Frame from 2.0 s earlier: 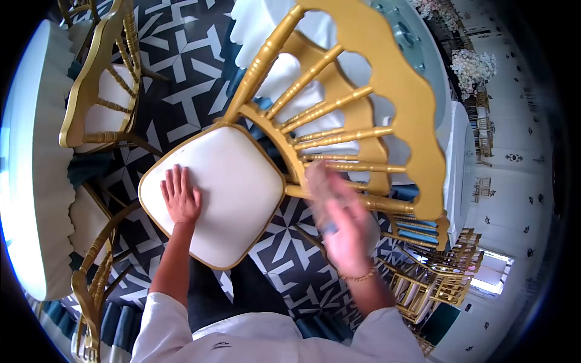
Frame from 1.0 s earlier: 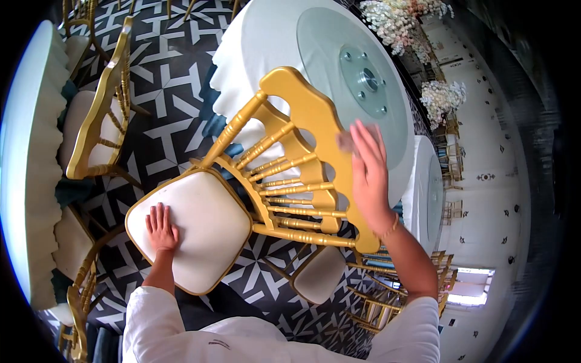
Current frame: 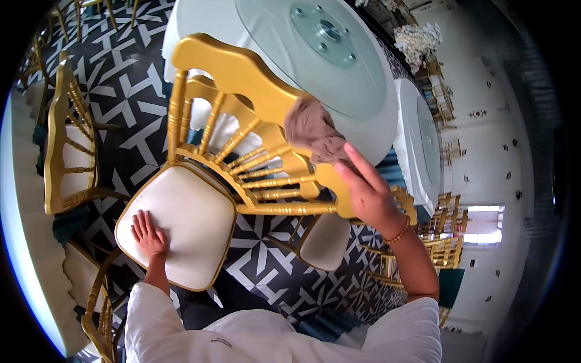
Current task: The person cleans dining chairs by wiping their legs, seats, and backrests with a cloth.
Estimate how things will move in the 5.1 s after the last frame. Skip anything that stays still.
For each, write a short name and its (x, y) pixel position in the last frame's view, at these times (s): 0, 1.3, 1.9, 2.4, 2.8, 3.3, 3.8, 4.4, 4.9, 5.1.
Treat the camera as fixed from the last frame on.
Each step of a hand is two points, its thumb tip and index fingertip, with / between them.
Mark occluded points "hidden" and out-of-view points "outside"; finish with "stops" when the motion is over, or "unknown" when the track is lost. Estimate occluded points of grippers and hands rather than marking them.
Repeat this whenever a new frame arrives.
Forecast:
brown cleaning cloth: (313, 130) (383, 183) (318, 227) (278, 219) (253, 205) (274, 167) (273, 163) (222, 168) (219, 164) (207, 136)
right hand: (351, 177)/(336, 164) (382, 188)/(393, 171) (319, 228)/(323, 227) (277, 223)/(280, 221) (245, 225)/(245, 221) (265, 183)/(265, 181) (263, 171)/(270, 167) (219, 174)/(222, 171) (210, 171)/(209, 163) (203, 158)/(200, 152)

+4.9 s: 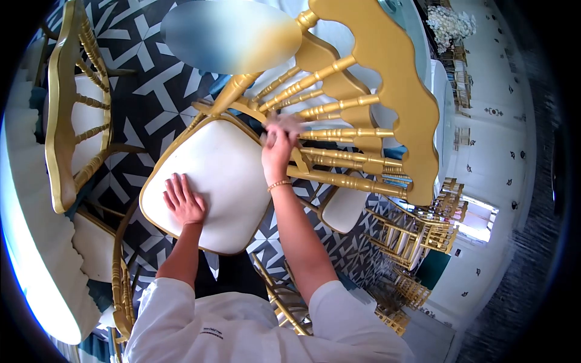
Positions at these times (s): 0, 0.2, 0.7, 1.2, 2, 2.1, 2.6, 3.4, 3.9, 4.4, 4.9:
brown cleaning cloth: (282, 125) (308, 102) (255, 103) (226, 77) (193, 107) (196, 104) (138, 186) (331, 245) (407, 203) (409, 267) outside
gold chair with white seat: (247, 156) (247, 156) (247, 156) (247, 156) (247, 156) (247, 156) (247, 156) (247, 156) (244, 161) (244, 181) (259, 247)
left hand: (193, 191)/(181, 172) (193, 192)/(180, 172) (192, 192)/(180, 172) (193, 192)/(180, 172) (192, 192)/(180, 172) (193, 192)/(180, 173) (198, 193)/(184, 178) (174, 203)/(157, 189) (155, 219)/(164, 214) (155, 224)/(164, 211) (143, 273)/(153, 254)
right hand: (270, 132)/(270, 123) (296, 128)/(298, 121) (259, 116)/(259, 111) (229, 97)/(220, 90) (206, 114)/(203, 108) (201, 117)/(201, 111) (151, 179)/(144, 183) (350, 236)/(345, 235) (422, 179)/(422, 171) (429, 248)/(429, 237) (438, 360)/(440, 349)

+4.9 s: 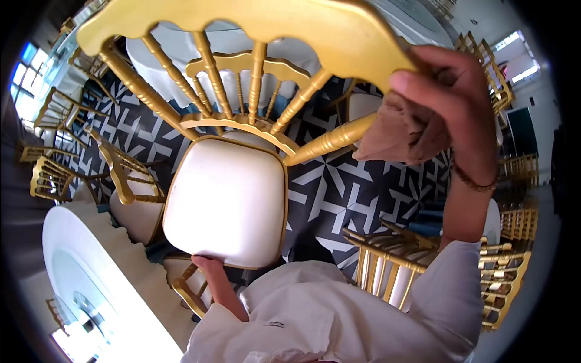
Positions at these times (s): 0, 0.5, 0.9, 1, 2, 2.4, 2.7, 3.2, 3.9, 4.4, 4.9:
brown cleaning cloth: (404, 130) (523, 242) (515, 219) (517, 214) (430, 160) (434, 168) (432, 170) (351, 221) (325, 182) (312, 154) (315, 153)
gold chair with white seat: (236, 168) (322, 205) (365, 207) (374, 207) (345, 179) (349, 180) (350, 182) (344, 182) stops
left hand: (193, 244)/(198, 229) (223, 269)/(230, 252) (265, 256)/(275, 240) (274, 255)/(283, 241) (298, 225)/(302, 221) (310, 228)/(315, 226) (304, 232)/(302, 231) (259, 201)/(261, 202) (326, 185)/(323, 177) (314, 153)/(313, 148) (313, 152)/(317, 154)

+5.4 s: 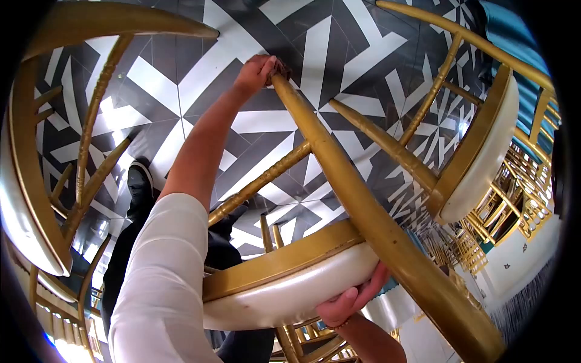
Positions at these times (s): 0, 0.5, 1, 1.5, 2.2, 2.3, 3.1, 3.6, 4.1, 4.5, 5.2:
brown cleaning cloth: (281, 70) (313, 100) hidden (338, 131) (285, 75) (302, 81) (204, 201) (288, 155) (244, 197) (195, 232) (264, 170)
left hand: (277, 54)/(278, 58) (328, 83)/(312, 102) unknown
right hand: (349, 294)/(381, 252) (350, 289)/(382, 252) (339, 270)/(362, 248) (352, 284)/(383, 253) (349, 290)/(383, 253) (351, 289)/(383, 253) (352, 284)/(383, 257) stops

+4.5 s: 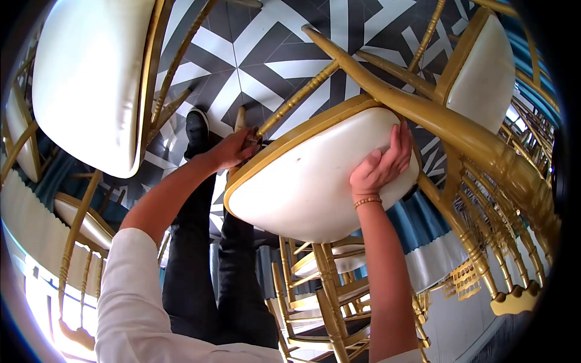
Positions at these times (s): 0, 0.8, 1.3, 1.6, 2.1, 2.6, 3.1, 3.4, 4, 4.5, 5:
brown cleaning cloth: (253, 141) (308, 79) (337, 62) (336, 60) (324, 78) (270, 113) (204, 128) (244, 99) (237, 135) (222, 137) (204, 151)
left hand: (257, 144)/(253, 133) (299, 114)/(312, 104) (332, 60)/(330, 51) (343, 78)/(337, 48) (338, 70)/(335, 76) (278, 131)/(270, 122) (215, 129)/(211, 120) (246, 105)/(244, 101) (240, 144)/(243, 142) (223, 137)/(227, 130) (210, 157)/(218, 154)

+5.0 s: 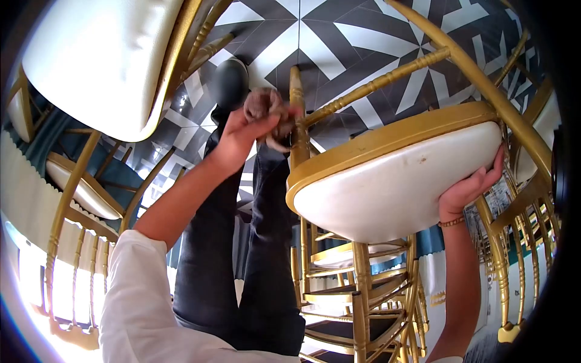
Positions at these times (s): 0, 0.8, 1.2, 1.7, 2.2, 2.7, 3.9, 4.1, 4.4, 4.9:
brown cleaning cloth: (268, 113) (320, 80) (312, 66) (281, 101) (305, 80) (310, 132) (255, 254) (317, 298) (334, 290) (366, 245)
gold chair with white seat: (422, 172) (422, 172) (422, 172) (422, 172) (422, 172) (422, 172) (422, 172) (422, 172) (422, 172) (440, 168)
left hand: (278, 124)/(290, 122) (317, 83)/(318, 78) (311, 75)/(310, 73) (292, 105)/(297, 100) (289, 63)/(299, 71) (289, 98)/(315, 117) (251, 264)/(249, 245) (311, 315)/(317, 298) (304, 287)/(333, 281) (396, 111)/(343, 115)
right hand: (483, 165)/(499, 143) (480, 164)/(496, 143) (481, 164)/(498, 143) (483, 164)/(500, 144) (483, 164)/(497, 145) (484, 165)/(500, 144) (500, 176)/(509, 155) (424, 299)/(441, 249) (351, 287)/(358, 266) (373, 236)/(379, 229)

